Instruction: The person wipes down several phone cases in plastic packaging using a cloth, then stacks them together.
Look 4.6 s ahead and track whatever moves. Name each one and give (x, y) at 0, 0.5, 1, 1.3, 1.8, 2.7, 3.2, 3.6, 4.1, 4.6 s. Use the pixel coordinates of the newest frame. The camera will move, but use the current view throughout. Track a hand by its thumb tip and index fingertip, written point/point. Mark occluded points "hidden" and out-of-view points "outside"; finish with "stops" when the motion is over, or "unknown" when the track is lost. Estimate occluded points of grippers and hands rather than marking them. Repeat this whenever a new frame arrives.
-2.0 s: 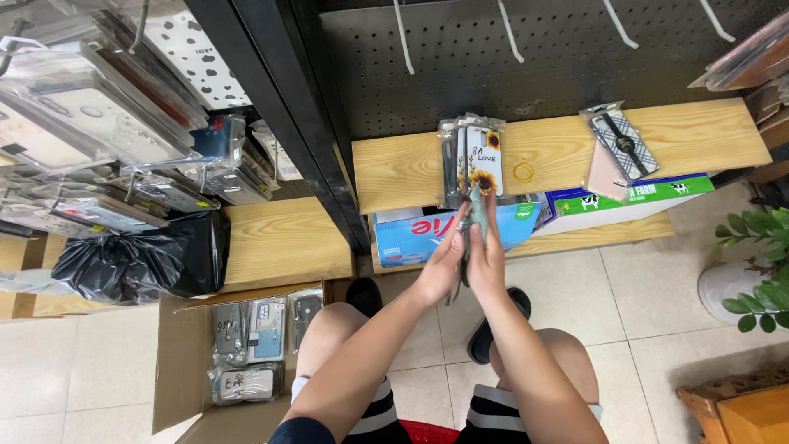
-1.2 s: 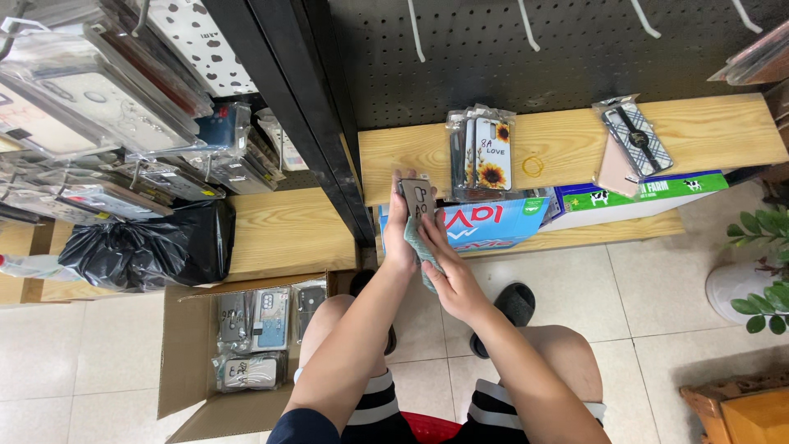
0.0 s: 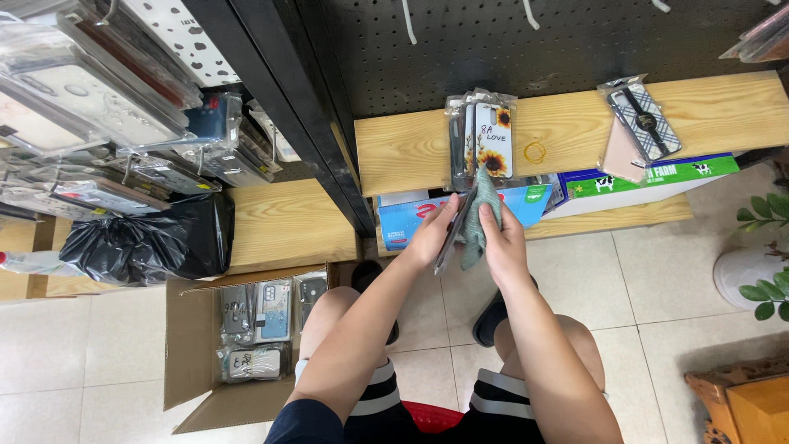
gray-green cloth: (481, 216) (455, 199) (445, 213) (465, 196) (486, 213) (443, 248) (458, 236) (492, 221) (488, 220) (491, 211)
packaged clear phone case marked A8: (455, 229) (448, 238) (448, 237) (457, 244) (451, 244) (430, 190) (438, 152) (410, 163) (403, 160) (400, 158)
left hand: (475, 188)/(473, 199) (450, 197)/(474, 218) (451, 202)/(469, 216) (475, 206)/(483, 207) (466, 209)/(476, 201) (397, 167)/(395, 157) (427, 181)/(427, 175) (399, 180)/(402, 182) (405, 181)/(377, 166) (422, 186)/(416, 169)
right hand: (483, 203)/(478, 193) (456, 218)/(451, 193) (455, 226)/(443, 204) (473, 214)/(473, 186) (493, 201)/(492, 175) (448, 225)/(455, 232) (474, 192)/(471, 195) (509, 190)/(512, 181) (505, 189)/(510, 179) (516, 184)/(520, 170)

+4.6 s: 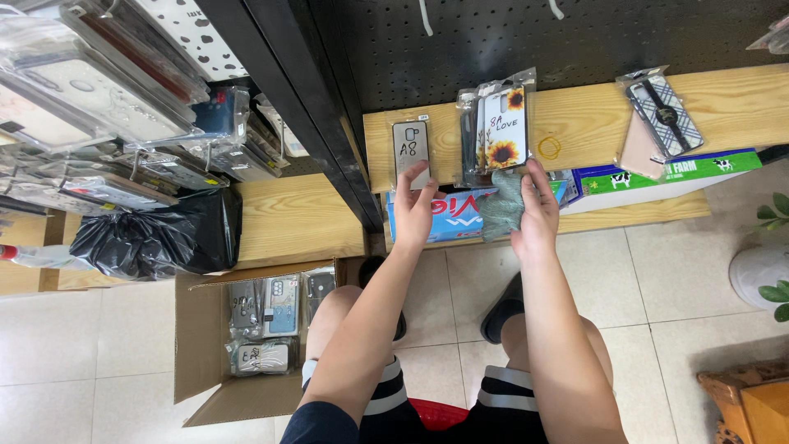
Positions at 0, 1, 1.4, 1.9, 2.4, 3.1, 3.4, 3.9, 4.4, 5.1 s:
gray-green cloth: (502, 206) (491, 246) (489, 251) (508, 233) (472, 201) (474, 204) (497, 198) (528, 190) (463, 207) (554, 189)
packaged sunflower phone case: (505, 127) (448, 166) (433, 172) (440, 179) (465, 197) (474, 201) (485, 220) (502, 229) (454, 191) (485, 215)
left hand: (431, 180)/(425, 162) (444, 175)/(444, 159) (435, 182)/(435, 166) (414, 168)/(457, 163) (461, 193)/(477, 185) (465, 201)/(479, 190) (478, 206)/(495, 193) (500, 221)/(508, 211) (447, 185)/(458, 176) (482, 222)/(492, 192)
right hand: (528, 178)/(532, 164) (505, 214)/(500, 191) (489, 219)/(484, 202) (526, 222)/(521, 188) (463, 221)/(464, 188) (467, 225)/(474, 189) (489, 215)/(507, 179) (533, 197)/(553, 165) (450, 226)/(447, 192) (589, 183)/(590, 170)

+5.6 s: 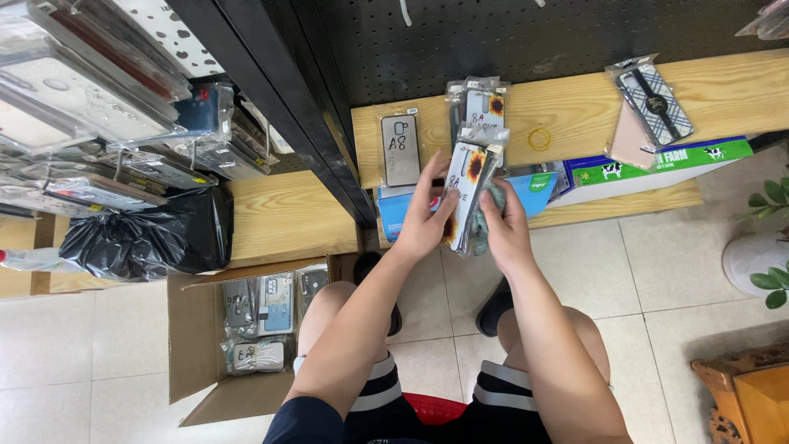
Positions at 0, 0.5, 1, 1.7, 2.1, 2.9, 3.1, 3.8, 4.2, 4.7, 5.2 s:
gray-green cloth: (492, 203) (473, 211) (480, 212) (467, 223) (510, 201) (510, 195) (522, 199) (449, 237) (468, 222) (489, 214) (524, 205)
packaged sunflower phone case: (466, 195) (454, 204) (459, 220) (456, 211) (479, 228) (464, 217) (461, 209) (439, 173) (472, 146) (407, 124) (394, 145)
left hand: (453, 192)/(439, 154) (453, 185)/(469, 183) (462, 199)/(477, 170) (457, 194)/(466, 165) (477, 208)/(488, 179) (463, 199)/(478, 174) (436, 177)/(470, 168) (434, 175)/(405, 147) (460, 184)/(457, 177) (397, 158)/(396, 154) (391, 162)/(373, 162)
right hand: (482, 191)/(478, 182) (463, 202)/(465, 186) (469, 207)/(467, 202) (454, 215)/(453, 211) (506, 189)/(509, 184) (507, 186)/(511, 180) (522, 185)/(528, 176) (436, 218)/(450, 225) (482, 188)/(478, 177) (505, 179)/(496, 181) (548, 177)/(544, 174)

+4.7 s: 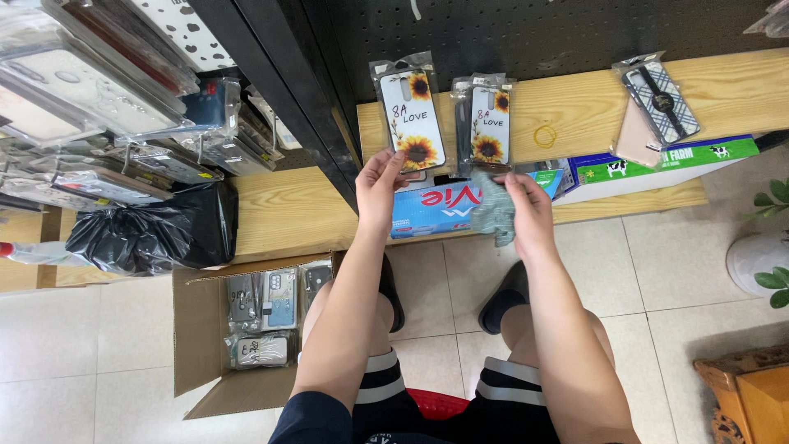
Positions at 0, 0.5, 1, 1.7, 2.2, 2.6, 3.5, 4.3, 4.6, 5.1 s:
gray-green cloth: (493, 210) (528, 201) (488, 204) (493, 179) (476, 177) (491, 169) (493, 171) (478, 225) (459, 254) (470, 227)
packaged sunflower phone case: (412, 120) (399, 141) (393, 142) stops
packaged sunflower phone case: (491, 125) (491, 125) (491, 125) (492, 114) (493, 115) (502, 115) (503, 114) (453, 149) (414, 177) (461, 198)
left hand: (402, 154)/(401, 150) (395, 158)/(378, 158) (418, 175)/(400, 154) (446, 183)/(442, 167) (442, 187)/(443, 174) (445, 189)/(449, 180) (447, 192)/(453, 186) (430, 161)/(424, 148) (409, 153)/(424, 151) (461, 172)/(469, 151)
right hand: (509, 175)/(501, 177) (552, 173)/(549, 170) (497, 176)/(498, 162) (510, 158)/(511, 147) (486, 154)/(497, 144) (518, 146)/(527, 141) (518, 151)/(528, 141) (475, 224)/(479, 188) (448, 253)/(435, 234) (460, 226)/(454, 208)

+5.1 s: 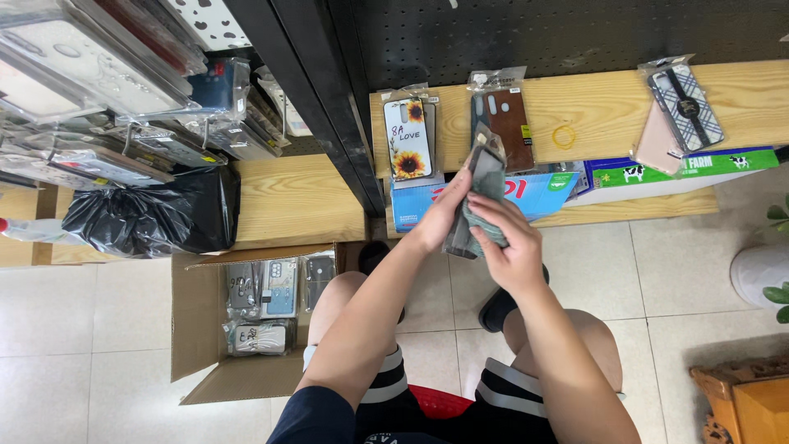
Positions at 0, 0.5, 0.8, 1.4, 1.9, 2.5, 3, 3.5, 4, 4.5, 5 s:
gray-green cloth: (483, 224) (498, 210) (525, 201) (530, 196) (528, 189) (524, 204) (517, 204) (481, 208) (464, 211) (456, 222) (507, 193)
packaged sunflower phone case: (478, 195) (490, 217) (497, 228) (496, 232) (491, 242) (478, 208) (479, 203) (463, 200) (454, 200) (460, 201) (485, 227)
left hand: (479, 167)/(486, 146) (494, 187)/(505, 176) (507, 208)/(517, 185) (509, 211)/(521, 182) (504, 219)/(518, 190) (459, 179)/(469, 151) (458, 176)/(467, 161) (463, 170)/(479, 160) (453, 173)/(452, 138) (457, 184)/(466, 151) (490, 210)/(505, 175)
right hand: (473, 224)/(468, 205) (489, 210)/(498, 178) (525, 195)/(533, 167) (534, 192)/(533, 174) (539, 187)/(533, 171) (551, 176)/(538, 173) (501, 188)/(517, 170) (476, 207)/(469, 183) (457, 222)/(456, 186) (464, 229)/(464, 189) (517, 199)/(529, 163)

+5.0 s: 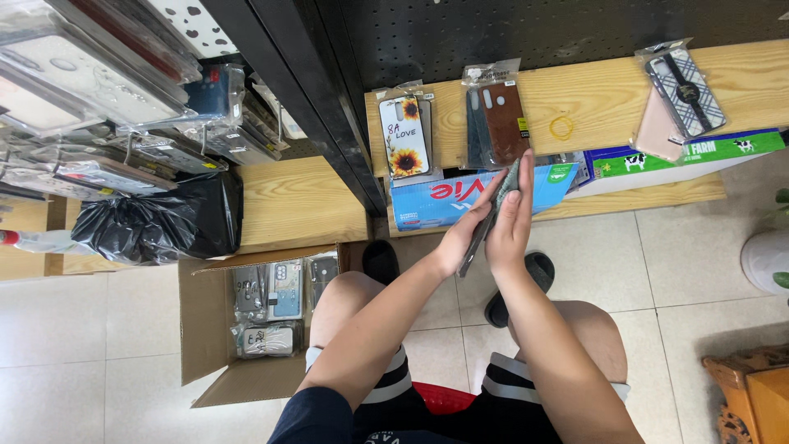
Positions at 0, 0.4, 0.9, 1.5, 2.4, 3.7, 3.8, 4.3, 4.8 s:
gray-green cloth: (507, 187) (469, 207) (473, 216) (526, 193) (484, 236) (526, 200) (519, 201) (499, 200) (499, 192)
packaged sunflower phone case: (487, 222) (463, 207) (470, 211) (489, 233) (417, 178) (415, 122) (407, 126) (400, 131) (395, 129)
left hand: (490, 205)/(505, 169) (470, 190)/(474, 153) (477, 191)/(490, 158) (498, 247)/(525, 190) (403, 169)/(391, 121) (407, 154)/(403, 144) (399, 151)/(401, 146) (400, 153)/(375, 147) (424, 162)/(394, 136)
right hand: (517, 193)/(528, 156) (475, 209)/(478, 170) (485, 211)/(496, 171) (550, 192)/(552, 165) (480, 194)/(461, 207) (538, 164)/(538, 160) (533, 166)/(534, 160) (508, 167)/(512, 161) (515, 158)/(519, 149)

